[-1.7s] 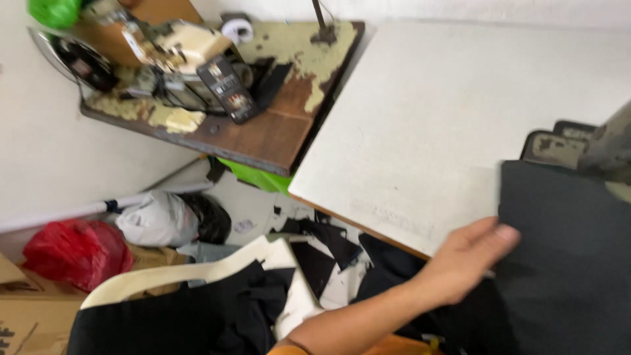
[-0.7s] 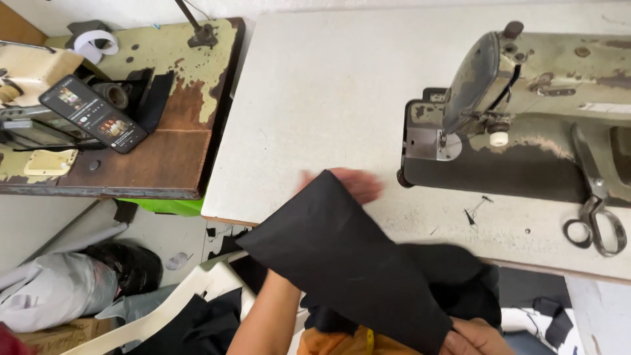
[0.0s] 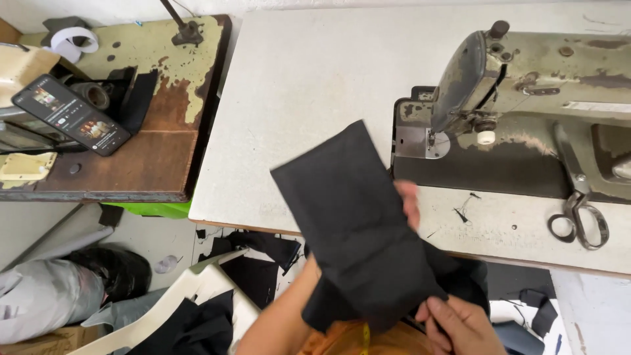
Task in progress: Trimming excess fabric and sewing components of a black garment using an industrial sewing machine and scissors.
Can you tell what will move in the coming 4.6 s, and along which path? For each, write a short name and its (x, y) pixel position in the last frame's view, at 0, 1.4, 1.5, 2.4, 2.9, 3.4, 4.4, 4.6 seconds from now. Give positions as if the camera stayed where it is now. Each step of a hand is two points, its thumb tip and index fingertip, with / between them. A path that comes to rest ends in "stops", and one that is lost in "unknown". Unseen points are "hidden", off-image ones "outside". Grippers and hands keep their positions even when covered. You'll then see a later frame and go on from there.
black fabric garment panel: (357, 232) (343, 217) (351, 194) (369, 216) (349, 222) (302, 259) (339, 150) (335, 149)
long black ruler: hidden hidden (561, 232) (557, 209) stops
left hand: (356, 190)/(363, 167) (352, 154)/(336, 121) (364, 127)/(352, 94) (319, 253)/(320, 265) (257, 265)/(254, 250) (143, 133)/(118, 114) (308, 161)/(289, 133) (315, 166)/(291, 140)
right hand: (432, 300)/(420, 320) outside/(614, 342) (611, 318)/(613, 296) (364, 299)/(382, 243) (408, 247)/(357, 215) (446, 278)/(418, 260) (386, 232)/(393, 187) (345, 246)/(366, 186)

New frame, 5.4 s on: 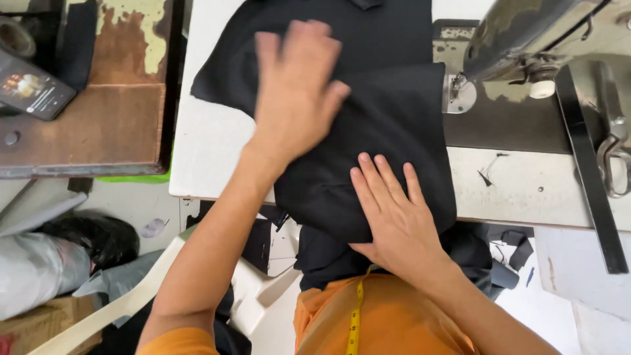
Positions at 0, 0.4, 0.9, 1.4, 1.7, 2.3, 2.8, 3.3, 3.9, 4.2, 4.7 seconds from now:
black fabric garment panel: (345, 113) (352, 108) (354, 97) (358, 78) (354, 81) (353, 82) (346, 81) (350, 86) (349, 82) (336, 82) (342, 74)
left hand: (338, 94)/(331, 53) (390, 110)/(390, 89) (405, 153)/(465, 154) (437, 150)/(432, 157) (434, 171)/(443, 161) (446, 176)/(430, 178) (432, 171)/(419, 172) (439, 180)/(431, 182) (445, 180)/(421, 177) (438, 156)/(414, 156) (423, 140)/(409, 145)
right hand: (351, 245)/(354, 174) (465, 233)/(477, 214) (438, 246)/(446, 250) (438, 188)/(433, 203) (422, 195)/(417, 206) (489, 195)/(464, 216) (535, 315)/(538, 311) (424, 201)/(421, 208) (428, 197)/(425, 204) (427, 191)/(418, 199) (456, 108)/(471, 100)

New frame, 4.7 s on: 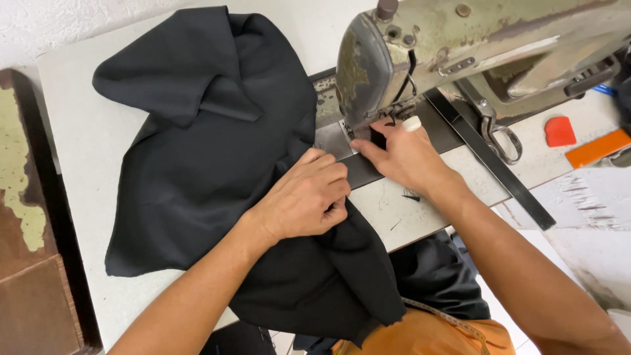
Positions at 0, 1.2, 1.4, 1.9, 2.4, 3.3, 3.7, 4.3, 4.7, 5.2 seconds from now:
black fabric garment panel: (242, 168) (285, 198) (284, 187) (285, 191) (290, 201) (298, 188) (293, 192) (273, 168) (273, 127) (279, 138)
left hand: (345, 193)/(336, 200) (282, 138)/(258, 105) (214, 331)/(230, 330) outside/(348, 340) (299, 292)/(311, 290) (274, 267)/(268, 272) (272, 276)/(258, 274) (373, 220)/(354, 177) (377, 160)/(347, 110) (227, 245)/(162, 185)
right hand: (360, 146)/(368, 133) (378, 249)/(378, 231) (400, 248)/(392, 237) (397, 253)/(410, 257) (394, 247)/(398, 245) (385, 246)/(378, 219) (378, 254)/(373, 226) (417, 247)/(401, 226) (426, 196)/(417, 173) (385, 196)/(375, 162)

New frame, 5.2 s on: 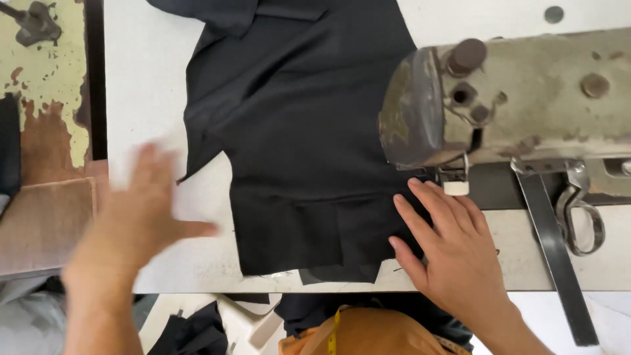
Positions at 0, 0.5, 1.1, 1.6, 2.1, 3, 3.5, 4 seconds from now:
black fabric garment panel: (301, 138) (302, 152) (312, 151) (306, 144) (326, 137) (301, 135) (297, 129) (312, 131)
left hand: (221, 226)/(175, 150) (345, 186)/(332, 149) (312, 113)/(287, 73) (303, 112)/(283, 84) (365, 114)/(360, 69) (389, 192)/(372, 140) (388, 188)/(375, 136) (310, 176)/(303, 142)
right hand: (393, 240)/(397, 199) (393, 269)/(389, 229) (368, 262)/(375, 211) (374, 279)/(380, 227) (384, 268)/(389, 215) (387, 259)/(389, 202) (392, 256)/(395, 206) (392, 253)/(391, 207)

